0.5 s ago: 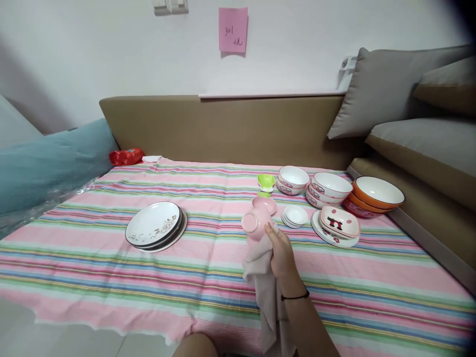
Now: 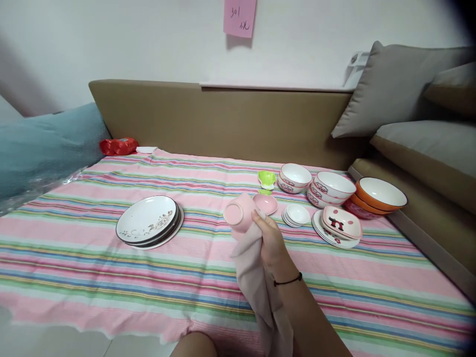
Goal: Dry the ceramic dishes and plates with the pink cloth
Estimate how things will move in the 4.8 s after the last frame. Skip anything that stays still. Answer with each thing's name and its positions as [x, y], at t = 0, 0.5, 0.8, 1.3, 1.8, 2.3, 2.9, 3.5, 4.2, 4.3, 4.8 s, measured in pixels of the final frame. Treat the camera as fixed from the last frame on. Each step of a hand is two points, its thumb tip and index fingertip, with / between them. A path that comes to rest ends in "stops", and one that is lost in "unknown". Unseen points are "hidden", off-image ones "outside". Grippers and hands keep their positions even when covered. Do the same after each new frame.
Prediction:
pink peach-shaped bowl with green leaf: [239, 213] [258, 207] [254, 209] [235, 211] [234, 216] [240, 212] [245, 218] [242, 217] [256, 214] stops
pale pink cloth: [257, 278] [261, 266] [263, 260] [260, 262] [257, 263] [260, 254] [261, 276] [262, 280] [266, 286] [266, 285] [264, 283]
right hand: [254, 212]/[249, 218] [265, 212]/[259, 221] [254, 220]/[250, 211] unknown

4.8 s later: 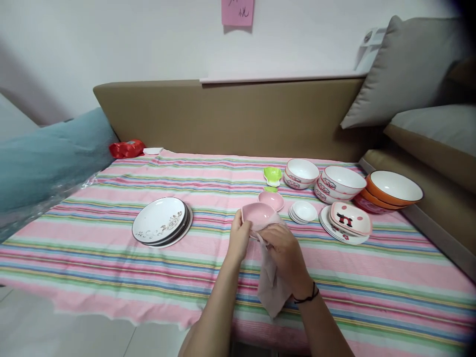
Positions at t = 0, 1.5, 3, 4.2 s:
pink peach-shaped bowl with green leaf: [260, 217] [270, 228] [270, 231] [246, 226]
pale pink cloth: [271, 281] [278, 270] hidden [269, 269]
left hand: [252, 223]/[252, 215] [265, 228]/[261, 219] [256, 218]/[261, 205] [236, 211]/[246, 212]
right hand: [264, 236]/[254, 240] [286, 226]/[282, 220] unknown

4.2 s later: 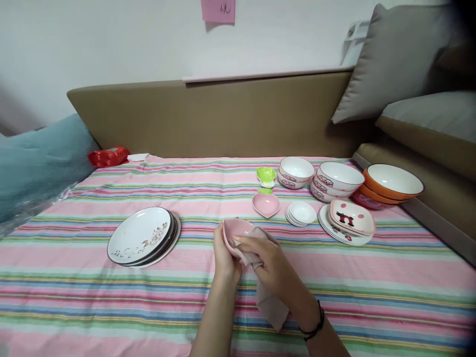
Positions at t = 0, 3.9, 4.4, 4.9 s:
pale pink cloth: [268, 290] hidden hidden [253, 237]

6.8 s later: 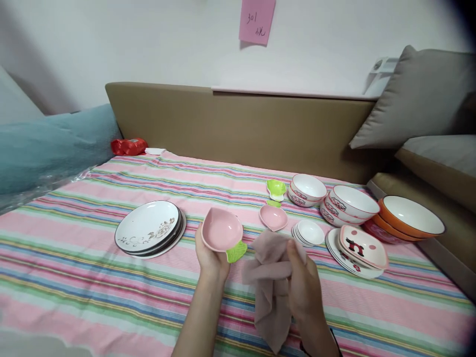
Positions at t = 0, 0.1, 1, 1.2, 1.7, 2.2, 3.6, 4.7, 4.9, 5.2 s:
pink peach-shaped bowl with green leaf: [222, 231] [224, 231] [231, 235] [232, 234] [238, 236] [242, 238] [247, 245] [245, 241] [234, 237] [245, 242]
pale pink cloth: [271, 283] [271, 280] [275, 281] [277, 281] [260, 258] [271, 260] [257, 291] stops
left hand: [204, 222]/[216, 214] [206, 222]/[219, 214] [218, 223]/[232, 223] [216, 222]/[229, 221] [225, 224]/[236, 224] [234, 226]/[243, 227] [229, 223]/[246, 220] [224, 223]/[243, 218] [215, 222]/[236, 216] [226, 224]/[245, 219]
right hand: [287, 242]/[275, 245] [296, 240]/[280, 241] [235, 265]/[224, 253] [245, 263]/[232, 250] [245, 254]/[233, 247] [246, 250]/[233, 245] [250, 248]/[257, 269] [251, 248]/[249, 263] [249, 257]/[247, 262] unknown

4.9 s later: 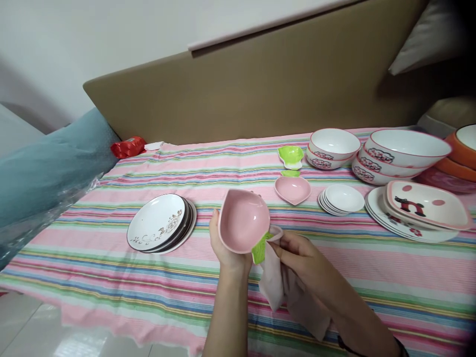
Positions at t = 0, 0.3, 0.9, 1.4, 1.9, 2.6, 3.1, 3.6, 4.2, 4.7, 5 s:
pink peach-shaped bowl with green leaf: [244, 221] [258, 226] [265, 231] [263, 231] [274, 230] [263, 224] [261, 222] [263, 222] [267, 222] [270, 223] [270, 215]
pale pink cloth: [285, 285] [284, 284] [283, 282] [279, 282] [290, 280] [292, 281] [294, 282] [289, 278] [295, 278] [299, 281] [300, 279]
left hand: [217, 208]/[242, 196] [230, 208]/[253, 198] [238, 210]/[259, 200] [237, 209]/[259, 202] [247, 204]/[269, 204] [235, 208]/[250, 200] [236, 206]/[249, 201] unknown

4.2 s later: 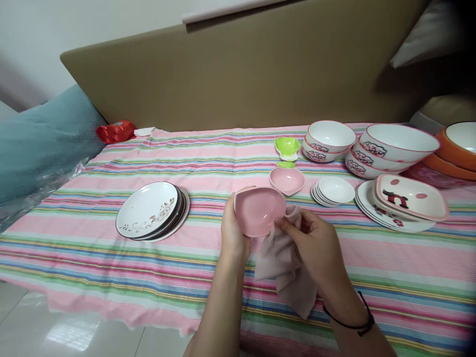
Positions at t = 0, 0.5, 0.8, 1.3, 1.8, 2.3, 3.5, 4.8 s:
pink peach-shaped bowl with green leaf: [260, 211] [263, 212] [263, 204] [272, 221] [281, 208] [278, 203] [285, 207] [277, 214]
left hand: [237, 192]/[248, 190] [238, 190]/[253, 191] [241, 191]/[247, 181] [268, 200]/[279, 195] [262, 194]/[271, 192] [251, 191]/[268, 187] [273, 204]/[270, 195] [267, 208]/[268, 206]
right hand: [278, 217]/[285, 224] [280, 216]/[294, 232] [282, 214]/[282, 223] [279, 223]/[288, 236] [285, 212]/[294, 225] [269, 221]/[270, 218] [291, 210]/[289, 207] [288, 213]/[283, 215]

